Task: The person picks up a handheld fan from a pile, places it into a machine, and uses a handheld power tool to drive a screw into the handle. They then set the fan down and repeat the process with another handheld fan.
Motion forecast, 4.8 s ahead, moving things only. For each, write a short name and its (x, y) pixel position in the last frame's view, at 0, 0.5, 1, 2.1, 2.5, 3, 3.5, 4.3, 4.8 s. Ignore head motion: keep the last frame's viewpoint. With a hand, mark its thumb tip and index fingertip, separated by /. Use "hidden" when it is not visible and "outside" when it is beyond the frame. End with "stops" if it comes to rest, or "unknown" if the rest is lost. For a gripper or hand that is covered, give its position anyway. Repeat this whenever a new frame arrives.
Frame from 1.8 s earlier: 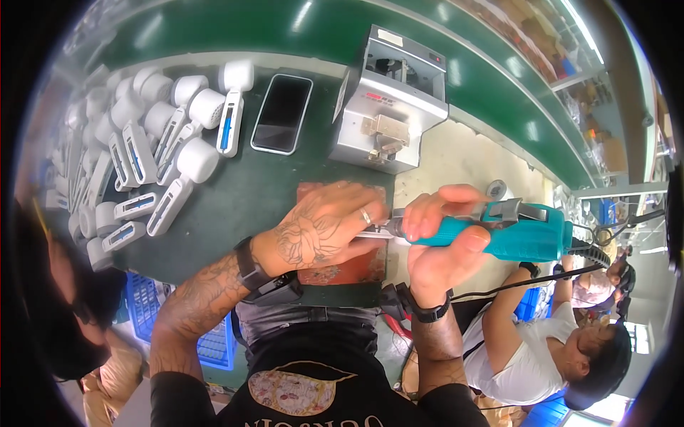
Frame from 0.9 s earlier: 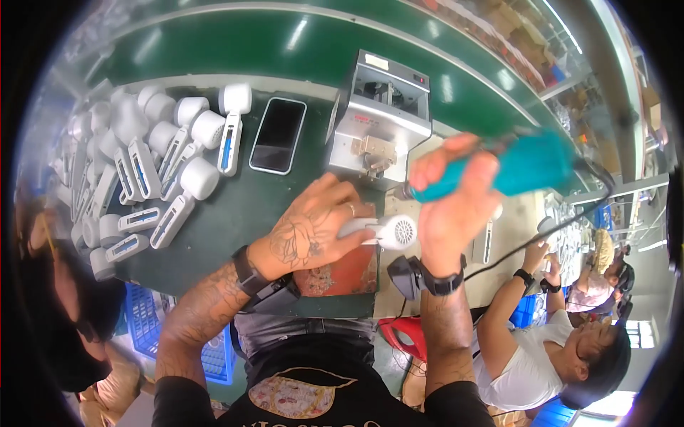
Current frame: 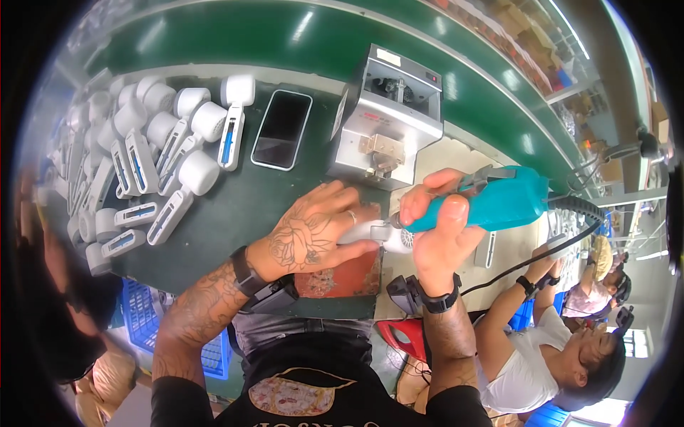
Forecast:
teal electric screwdriver: (479, 204) (465, 198) (455, 135) (451, 228) (526, 216) (498, 211) (485, 217) (497, 311) (493, 260)
white handheld fan: (374, 234) (373, 234) (368, 234) (363, 231) (385, 255) (129, 177) (46, 199) hidden hidden
white handheld fan: (486, 246) (486, 246) (486, 246) (486, 246) (486, 246) (486, 246) (474, 219) (465, 202) (431, 230)
left hand: (370, 245)/(377, 215) (371, 246)/(373, 216) (364, 243)/(371, 218) (360, 242)/(372, 212) (361, 258)/(376, 238) (131, 190)/(126, 172) (63, 187)/(48, 189) (474, 210)/(450, 191) (411, 239)/(416, 224)
right hand: (458, 201)/(433, 178) (437, 191)/(418, 189) (432, 117)/(413, 120) (424, 227)/(414, 215) (530, 202)/(515, 189) (495, 195)/(467, 197) (487, 214)/(470, 186) (491, 325)/(484, 275) (491, 269)/(480, 230)

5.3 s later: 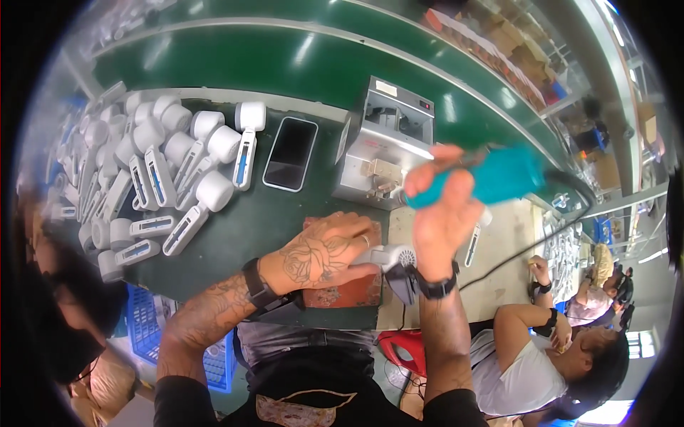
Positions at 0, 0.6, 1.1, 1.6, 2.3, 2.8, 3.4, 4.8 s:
teal electric screwdriver: (478, 181) (473, 212) (460, 219) (473, 201) (474, 239) (465, 243) (504, 270) (485, 309)
left hand: (372, 266)/(375, 239) (370, 261)/(377, 234) (372, 263)/(375, 235) (370, 261)/(375, 234) (363, 256)/(377, 234) (364, 257)/(378, 227) (360, 279)/(379, 259) (383, 208)/(383, 189)
right hand: (469, 179)/(437, 156) (461, 212)/(428, 186) (439, 224)/(419, 210) (451, 188)/(428, 178) (470, 241)/(435, 209) (441, 246)/(421, 231) (520, 277)/(494, 249) (473, 319)/(454, 286)

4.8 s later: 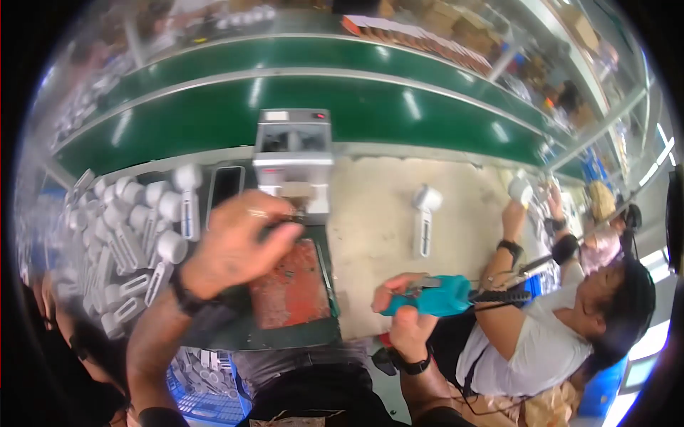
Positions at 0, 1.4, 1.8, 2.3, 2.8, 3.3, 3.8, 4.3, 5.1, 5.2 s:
teal electric screwdriver: (430, 298) (382, 218) (320, 157) (351, 203) (343, 207) (345, 175) (345, 188) (352, 235) (458, 214) (455, 202)
white handheld fan: (425, 218) (310, 262) (302, 265) (306, 260) (304, 262) (305, 261) (305, 261) (303, 261) (299, 287) (262, 277)
left hand: (285, 227)/(279, 210) (304, 271)/(302, 250) (304, 278)/(301, 252) (303, 272)/(301, 245) (302, 275)/(300, 248) (302, 273)/(303, 245) (296, 269)/(301, 244) (298, 273)/(303, 244) (290, 289)/(290, 273) (257, 288)/(250, 267)
right hand: (407, 313)/(394, 281) (394, 217)/(351, 187) (295, 153)/(292, 157) (321, 207)/(318, 195) (313, 217)/(313, 212) (308, 172)/(302, 177) (310, 186)/(308, 188) (322, 243)/(323, 226) (467, 191)/(439, 182) (462, 183)/(436, 174)

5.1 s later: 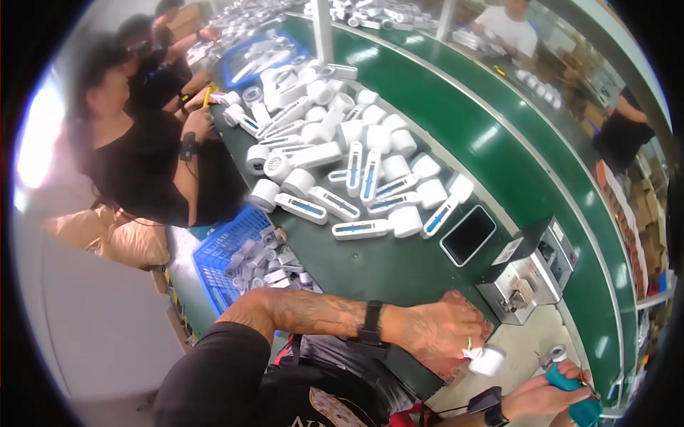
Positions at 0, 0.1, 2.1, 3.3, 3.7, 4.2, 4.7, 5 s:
teal electric screwdriver: (573, 395) (577, 387) (554, 368) (542, 359) (544, 359) (545, 359) (545, 362) (542, 365)
white handheld fan: (473, 354) (474, 331) hidden hidden hidden hidden hidden hidden
left hand: (462, 348)/(477, 339) (456, 330)/(470, 314) outside (500, 277)/(481, 279) (500, 293)/(482, 291) (500, 298)/(482, 297) (498, 305)/(479, 302) (495, 308)/(478, 305)
right hand: (589, 387)/(584, 369) (591, 380)/(586, 363) (554, 357)/(557, 342) (538, 342)/(537, 335) (544, 342)/(551, 332) (543, 342)/(552, 334) (542, 342)/(549, 335) (537, 346)/(546, 337)

